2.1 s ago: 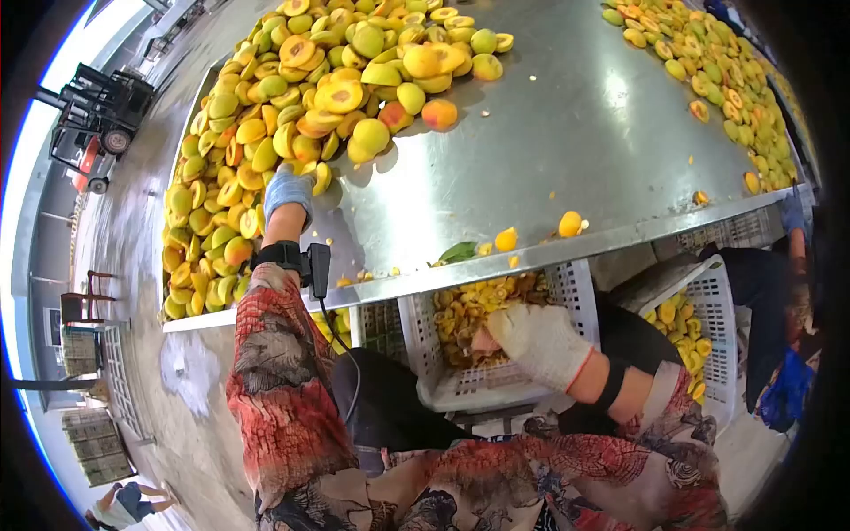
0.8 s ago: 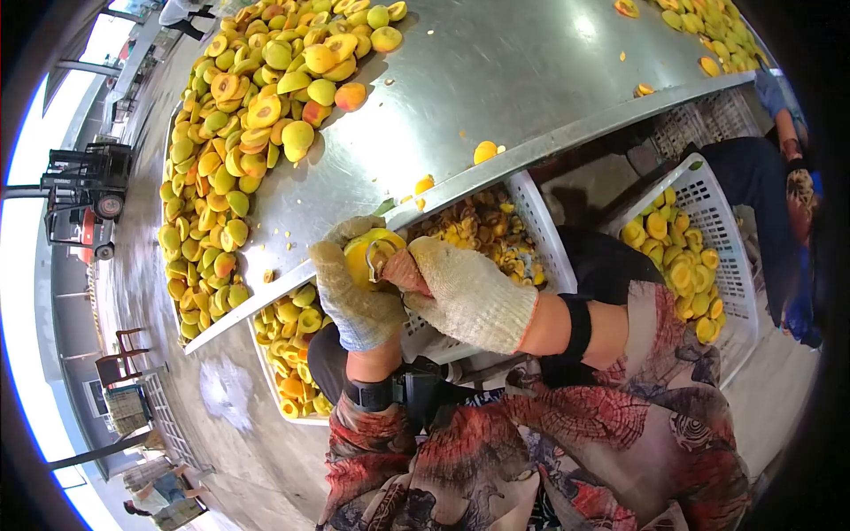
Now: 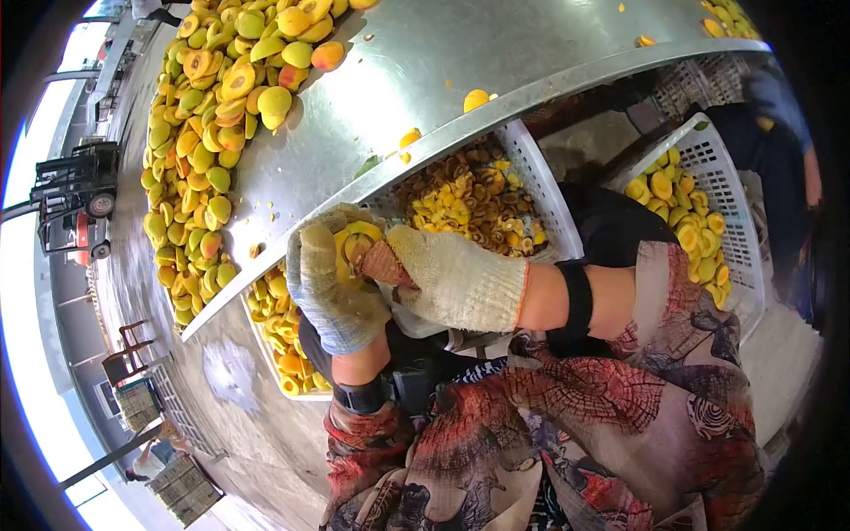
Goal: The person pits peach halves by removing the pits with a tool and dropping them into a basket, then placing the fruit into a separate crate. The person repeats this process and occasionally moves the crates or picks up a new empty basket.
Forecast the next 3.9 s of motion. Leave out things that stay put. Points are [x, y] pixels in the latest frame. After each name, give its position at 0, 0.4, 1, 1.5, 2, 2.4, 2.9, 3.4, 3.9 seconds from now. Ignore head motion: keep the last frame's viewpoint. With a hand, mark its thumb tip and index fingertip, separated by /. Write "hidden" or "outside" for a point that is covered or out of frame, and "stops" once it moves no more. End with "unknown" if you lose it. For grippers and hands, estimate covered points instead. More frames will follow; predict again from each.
yellow peach half: [356, 251] [357, 245] [364, 253] [372, 264] [355, 254] [382, 271] [368, 265] [313, 282] hidden
green-handled pitting tool: [384, 264] [383, 260] [386, 280] [393, 302] [390, 285] [395, 297] [397, 308] [411, 282] [420, 266]
peach pit with yellow flesh: hidden hidden hidden hidden hidden hidden hidden [395, 290] [404, 266]
left hand: [310, 237]/[339, 220] [298, 244]/[341, 211] [318, 245]/[345, 228] [343, 258]/[356, 244] [322, 253]/[352, 219] [366, 243]/[380, 240] [340, 246]/[361, 240] [270, 265]/[290, 253] [271, 311]/[258, 307]
right hand: [391, 283]/[392, 260] [400, 282]/[399, 250] [408, 305]/[397, 283] [401, 335]/[397, 300] [396, 331]/[404, 313] [404, 334]/[401, 307] [396, 357]/[399, 359] [421, 299]/[409, 281] [430, 276]/[421, 255]

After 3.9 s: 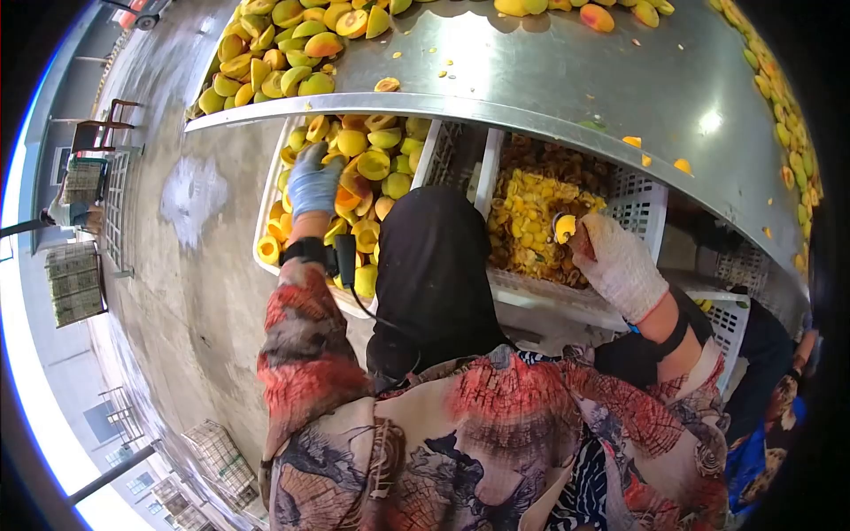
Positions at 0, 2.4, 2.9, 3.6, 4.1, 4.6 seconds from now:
green-handled pitting tool: [580, 240] hidden hidden [599, 341] [584, 333] [596, 327]
white plastic crate full of pitted peach halves: [343, 199] [343, 199] [343, 199] [343, 199] [329, 205] [318, 209]
left hand: [341, 159]/[324, 145] [621, 490]/[621, 489] [584, 522]/[594, 517] [294, 279]/[280, 277] [308, 267]/[315, 263] [301, 269]/[310, 261]
right hand: [583, 255]/[590, 234] [563, 276]/[567, 261] [563, 347]/[564, 319] [568, 355]/[596, 332] [549, 346]/[576, 319] [576, 333]/[591, 313]

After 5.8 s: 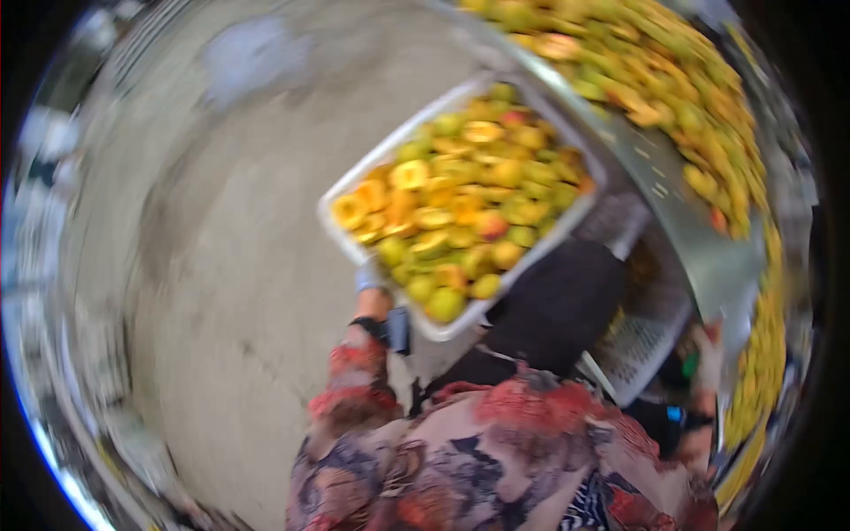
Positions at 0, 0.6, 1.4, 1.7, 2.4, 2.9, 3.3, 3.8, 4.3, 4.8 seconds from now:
green-handled pitting tool: [699, 350] [723, 351] [733, 341] [736, 338] [723, 488] [762, 331] [726, 322] [748, 319] hidden hidden
left hand: [377, 247]/[389, 244] [397, 225]/[367, 218] [539, 175]/[535, 155] [548, 176]/[542, 154] [553, 299]/[515, 247] outside outside [222, 459]/[219, 439] [279, 452]/[271, 436] [331, 312]/[325, 313]
right hand: [696, 329]/[701, 327] [698, 356]/[701, 346] [709, 361]/[698, 351] [700, 372]/[703, 359] [690, 493]/[692, 494] [749, 335]/[748, 333] [717, 324]/[714, 325] [703, 376]/[707, 367] [629, 143]/[633, 134] [581, 137]/[589, 135]

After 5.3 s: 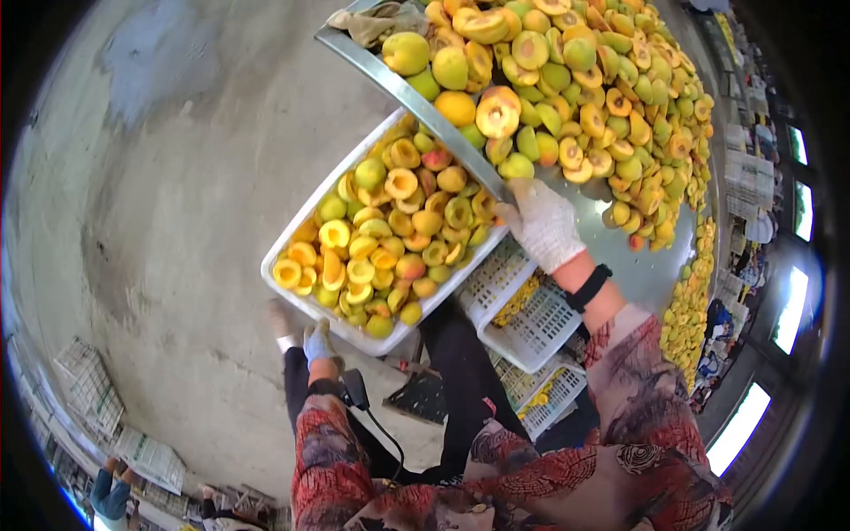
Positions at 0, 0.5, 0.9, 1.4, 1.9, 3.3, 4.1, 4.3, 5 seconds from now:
white plastic crate full of pitted peach halves: [386, 228] [394, 228] [397, 229] [327, 187] stops
left hand: [326, 318]/[315, 319] [327, 304]/[326, 301] [316, 294]/[322, 295] [226, 168]/[231, 176] [196, 184]/[204, 194] [284, 332]/[285, 335] [288, 341]/[289, 343] [288, 332]/[290, 333] [287, 263]/[289, 265]
right hand: [503, 206]/[517, 198] [408, 87]/[417, 81] [414, 82]/[421, 78] [429, 84]/[434, 78] [430, 79]/[435, 78] [424, 214]/[432, 207] [374, 123]/[381, 121] [364, 123]/[375, 120] [463, 173]/[476, 172]

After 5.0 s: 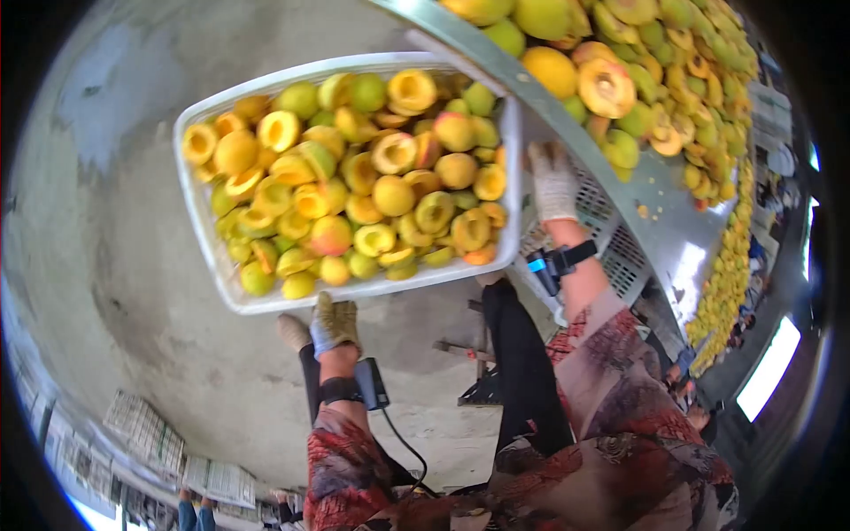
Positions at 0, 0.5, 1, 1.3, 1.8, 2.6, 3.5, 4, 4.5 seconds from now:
white plastic crate full of pitted peach halves: [351, 179] [351, 180] [344, 180] [340, 196] [318, 226] [308, 224] [308, 224] [308, 224] [305, 217]
left hand: [321, 295]/[323, 289] [325, 279]/[322, 269] [327, 282]/[317, 272] [287, 292]/[285, 282] [225, 300]/[225, 290] [382, 305]/[367, 277] [343, 214]/[327, 184] [332, 236]/[316, 203] [344, 365]/[368, 347]
right hand: [525, 146]/[538, 141] [523, 146]/[499, 150] [499, 156]/[478, 154] [491, 223]/[473, 215] [431, 314]/[435, 301] [409, 253]/[413, 243] [372, 237]/[383, 220] [384, 233]/[395, 218] [444, 217]/[455, 214]

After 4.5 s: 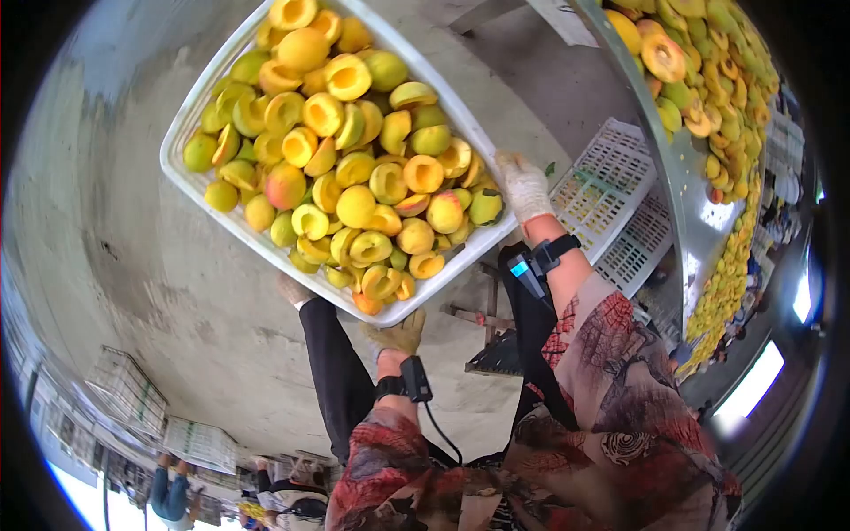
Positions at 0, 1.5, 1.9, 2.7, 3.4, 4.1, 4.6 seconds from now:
white plastic crate full of pitted peach halves: [335, 149] [297, 155] stops
left hand: [359, 312]/[385, 296] [232, 211]/[198, 206] [231, 207]/[198, 201] [252, 138]/[228, 119] [227, 90]/[222, 66] [336, 118]/[321, 78] [283, 228]/[259, 195]
right hand: [496, 153]/[502, 157] [255, 233]/[260, 215] [250, 216]/[257, 212] [277, 120]/[284, 116] [255, 71]/[263, 68] [349, 65]/[364, 55] [327, 207]/[342, 186]

